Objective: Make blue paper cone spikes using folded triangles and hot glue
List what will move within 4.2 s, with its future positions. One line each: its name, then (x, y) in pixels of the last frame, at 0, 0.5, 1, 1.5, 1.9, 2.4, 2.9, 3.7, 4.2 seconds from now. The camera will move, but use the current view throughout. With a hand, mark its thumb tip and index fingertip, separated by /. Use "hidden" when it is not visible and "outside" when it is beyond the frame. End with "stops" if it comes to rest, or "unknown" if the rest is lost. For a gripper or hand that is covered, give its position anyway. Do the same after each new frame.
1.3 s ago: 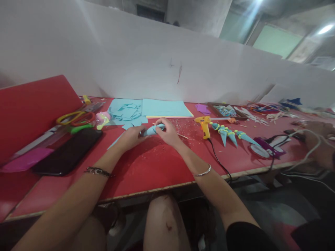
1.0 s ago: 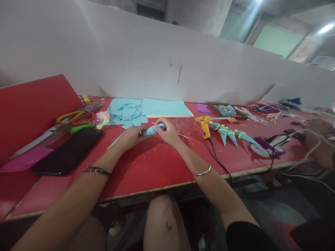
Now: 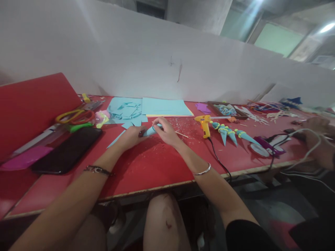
light blue rolled paper cone: (151, 130) (151, 130) (151, 130) (151, 130) (150, 130) (149, 131) (149, 131) (144, 130) (147, 129)
left hand: (149, 136)/(145, 137) (149, 135)/(143, 137) (149, 135)/(142, 137) (149, 135)/(142, 136) (149, 134)/(143, 135) (149, 137)/(144, 135) (150, 137)/(146, 135) (147, 136)/(146, 136) (148, 133)/(151, 129)
right hand: (154, 125)/(154, 127) (152, 126)/(153, 126) (152, 128)/(152, 126) (153, 125)/(152, 126) (153, 126)/(154, 127) (152, 128)/(152, 127) (152, 128)/(152, 126) (148, 133)/(144, 123) (147, 131)/(146, 126)

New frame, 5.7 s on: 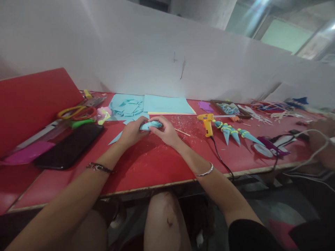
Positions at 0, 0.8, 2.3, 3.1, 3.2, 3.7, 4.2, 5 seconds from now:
left hand: (148, 130)/(148, 123) (151, 131)/(149, 123) (151, 131)/(150, 123) (150, 131)/(151, 124) (151, 131)/(151, 124) (151, 131)/(152, 130) (152, 132)/(154, 127) (152, 132)/(152, 125)

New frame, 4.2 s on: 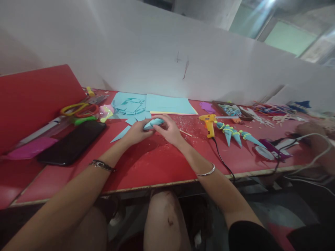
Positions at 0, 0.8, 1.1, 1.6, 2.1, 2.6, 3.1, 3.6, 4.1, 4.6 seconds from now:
left hand: (154, 130)/(156, 126) (154, 131)/(154, 124) (154, 131)/(153, 120) (153, 129)/(150, 121) (151, 129)/(150, 119) stops
right hand: (154, 126)/(152, 119) (155, 123)/(152, 121) (155, 122)/(155, 119) (158, 119)/(156, 117) (158, 121)/(156, 120) (159, 121)/(158, 122) (159, 122)/(160, 124) (158, 124)/(158, 127) (157, 123)/(157, 126) (158, 122)/(157, 123)

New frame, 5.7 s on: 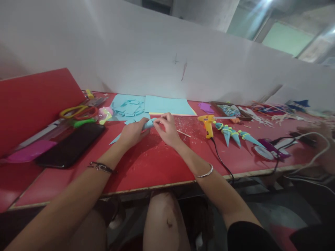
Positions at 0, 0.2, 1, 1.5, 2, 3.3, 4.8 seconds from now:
left hand: (148, 128)/(146, 121) (149, 129)/(147, 122) (149, 129)/(149, 126) (149, 129)/(148, 129) (149, 130)/(149, 129) (151, 132)/(150, 128) (149, 130)/(149, 114)

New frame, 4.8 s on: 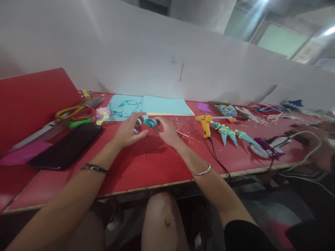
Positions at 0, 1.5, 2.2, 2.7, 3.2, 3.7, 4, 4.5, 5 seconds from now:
light blue rolled paper cone: (151, 123) (153, 130) (151, 124) (153, 124) (154, 125) (154, 124) stops
left hand: (146, 130)/(146, 115) (148, 128)/(151, 127) (143, 122)/(149, 119) (149, 124)/(150, 121) (149, 124)/(150, 124) (151, 125)/(149, 125) (149, 124)/(147, 125) (150, 125)/(148, 127) (148, 120)/(146, 119)
right hand: (153, 128)/(151, 122) (153, 134)/(153, 133) (151, 129)/(150, 128) (150, 128)/(150, 126) (149, 129)/(150, 125) (150, 129)/(150, 126) (148, 129)/(149, 127) (150, 128)/(150, 125) (152, 127)/(150, 123)

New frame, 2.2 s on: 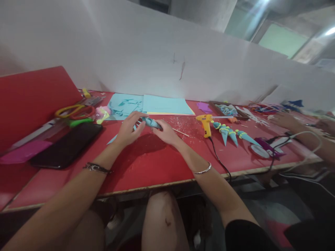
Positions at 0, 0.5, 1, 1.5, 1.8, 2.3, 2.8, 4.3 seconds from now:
left hand: (144, 121)/(150, 118) (149, 123)/(150, 120) (150, 123)/(151, 123) (151, 125)/(149, 124) (150, 123)/(147, 124) (150, 124)/(148, 126) (149, 119)/(146, 119) (147, 121)/(146, 122)
right hand: (152, 128)/(150, 127) (150, 128)/(151, 125) (150, 128)/(150, 125) (150, 128)/(150, 125) (149, 128)/(150, 126) (151, 128)/(151, 124) (152, 127)/(151, 122) (153, 128)/(151, 118)

